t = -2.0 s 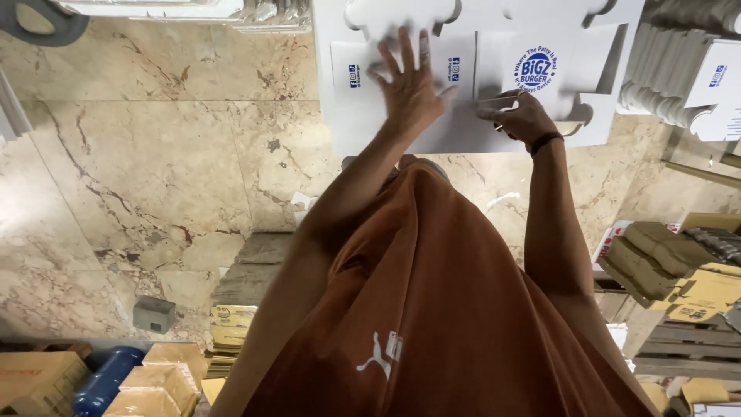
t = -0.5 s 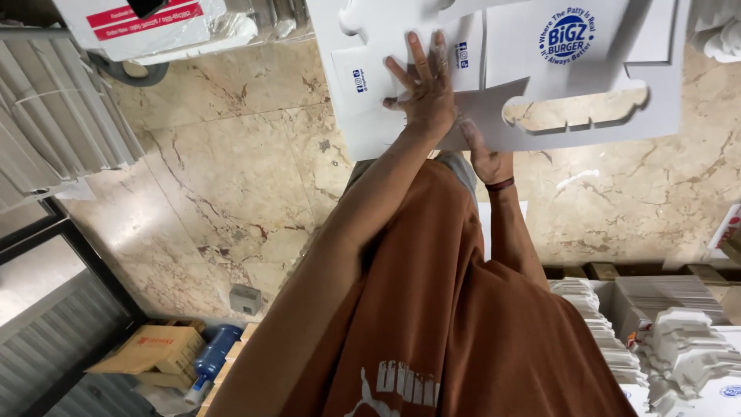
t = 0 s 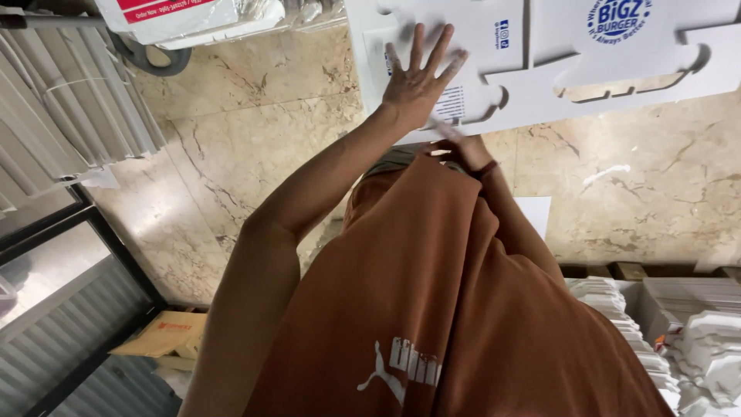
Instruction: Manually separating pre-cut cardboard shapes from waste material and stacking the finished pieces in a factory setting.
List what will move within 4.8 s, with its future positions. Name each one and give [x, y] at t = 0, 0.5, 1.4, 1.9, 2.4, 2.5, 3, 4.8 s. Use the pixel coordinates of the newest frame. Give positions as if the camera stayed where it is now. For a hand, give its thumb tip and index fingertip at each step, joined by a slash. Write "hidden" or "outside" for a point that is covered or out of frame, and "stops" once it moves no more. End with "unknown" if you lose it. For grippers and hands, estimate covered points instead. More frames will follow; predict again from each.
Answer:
white cardboard waste frame with cut-outs: [544, 17] [520, 29] outside outside outside outside outside outside
bunch of white BigZ Burger box blanks: [446, 49] [446, 56] [449, 36] [441, 14] [443, 19] [441, 15] [445, 12] outside
left hand: [409, 95]/[465, 50] [399, 83]/[461, 56] [402, 35]/[467, 50] [373, 5]/outside outside [380, 2]/outside outside outside
right hand: [437, 124]/[434, 128] [405, 128]/[403, 119] [404, 132]/[392, 157] [507, 145]/[511, 145] outside outside outside outside

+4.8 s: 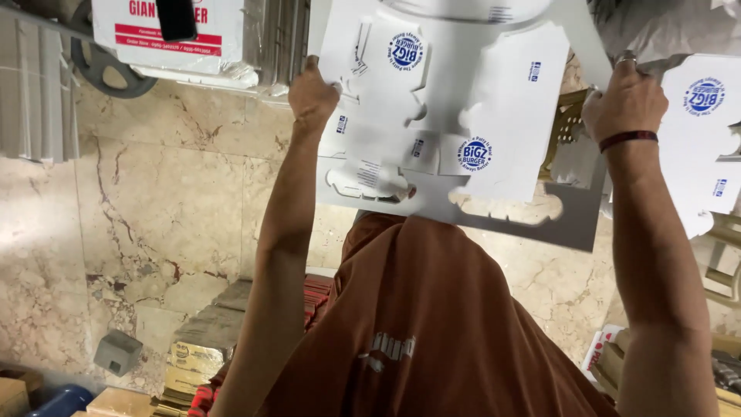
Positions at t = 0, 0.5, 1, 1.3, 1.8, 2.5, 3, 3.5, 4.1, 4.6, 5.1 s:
white cardboard waste frame with cut-outs: [449, 98] [454, 94] [472, 28] outside outside outside outside outside stops
bunch of white BigZ Burger box blanks: [382, 122] [392, 119] [379, 105] [379, 105] [379, 105] [379, 105] [379, 105] [379, 105] [373, 109] [350, 137] [338, 102]
left hand: [333, 85]/[316, 62] [343, 90]/[320, 72] [321, 28]/[276, 2] outside outside outside outside outside [385, 54]/[393, 9] [355, 49]/[372, 23] [263, 51]/[270, 22]
right hand: [602, 92]/[622, 68] [583, 107]/[626, 70] [656, 47]/[705, 11] outside unknown

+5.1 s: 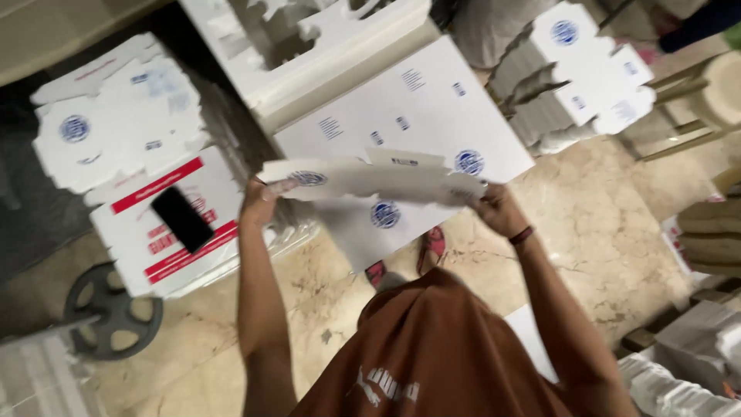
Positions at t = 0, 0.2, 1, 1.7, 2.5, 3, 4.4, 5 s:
bunch of white BigZ Burger box blanks: [376, 180] [373, 196] [371, 201] [571, 106] [597, 59] stops
left hand: [303, 185]/[293, 166] [301, 210]/[277, 172] [302, 216]/[278, 182] [498, 59]/[491, 47] [535, 27]/outside [508, 35]/outside [375, 242]/[341, 238] [352, 253]/[330, 248]
right hand: [460, 202]/[457, 198] [447, 193]/[448, 165] [426, 219]/[430, 202] [626, 121]/[619, 139] [630, 94]/[625, 115] [661, 88]/[659, 97] [517, 141]/[521, 145] [520, 155]/[507, 147]

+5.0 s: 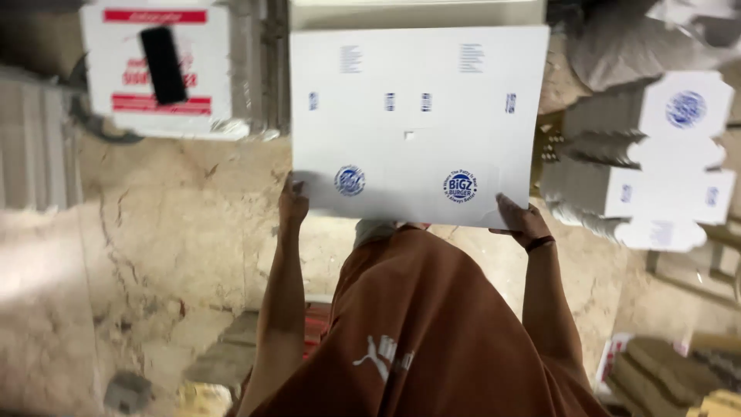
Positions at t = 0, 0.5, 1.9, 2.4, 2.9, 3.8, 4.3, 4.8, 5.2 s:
batch of white pre-cut BigZ Burger sheets: [413, 125] [398, 156] [400, 154] [396, 153] [383, 156] [384, 159] [388, 156] [390, 153] [381, 159]
left hand: [305, 185]/[290, 167] [283, 219]/[279, 209] [460, 213]/[462, 177] [444, 221]/[470, 179] [472, 179]/[467, 137] [466, 183]/[456, 135] [461, 178]/[485, 148] [460, 179]/[481, 152] [457, 180]/[481, 152]
right hand: [506, 205]/[504, 188] [474, 235]/[477, 235] [470, 253]/[461, 260] [496, 246]/[485, 252] [478, 217]/[476, 217] [474, 206]/[480, 222] [497, 156]/[496, 175] [494, 145]/[496, 154] [494, 137]/[503, 142]

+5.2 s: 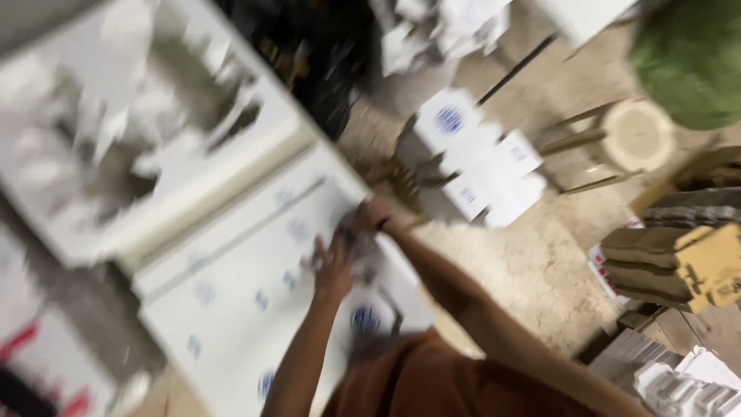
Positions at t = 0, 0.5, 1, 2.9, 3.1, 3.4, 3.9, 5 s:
batch of white pre-cut BigZ Burger sheets: [284, 307] [291, 309] [290, 302] [285, 314] [283, 311] [285, 328] [263, 336] [287, 300]
left hand: [354, 274]/[353, 240] [346, 284]/[353, 253] [346, 306]/[342, 260] [254, 391]/[258, 350] [276, 384]/[274, 339] [245, 396]/[260, 347] outside [258, 387]/[275, 377]
right hand: [353, 223]/[364, 218] [345, 213]/[354, 222] [435, 297]/[436, 290] [307, 394]/[313, 384] [303, 401]/[309, 401] outside outside [224, 394]/[253, 384]

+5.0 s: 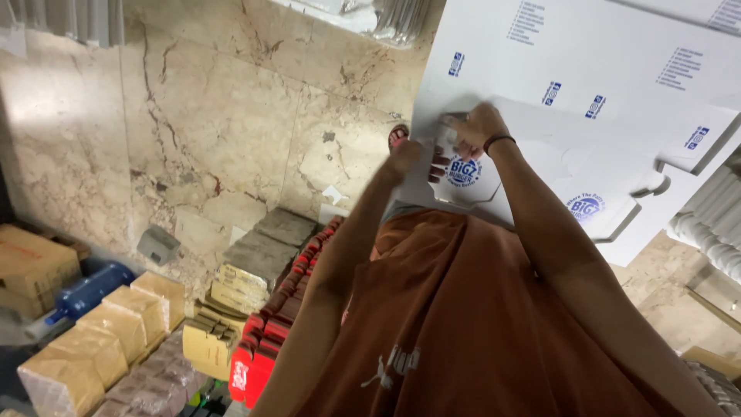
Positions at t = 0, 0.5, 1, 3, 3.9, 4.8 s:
batch of white pre-cut BigZ Burger sheets: [567, 122] [544, 110] [553, 109] [580, 117] [563, 111] [559, 109]
left hand: [431, 146]/[436, 151] [432, 158]/[441, 157] [435, 159]/[448, 161] [518, 107]/[523, 68] [500, 134]/[498, 59] [503, 123]/[489, 84]
right hand: [437, 126]/[455, 146] [428, 114]/[454, 131] [457, 123]/[467, 129] [522, 180]/[522, 193] [526, 167]/[518, 175] [522, 170]/[515, 180]

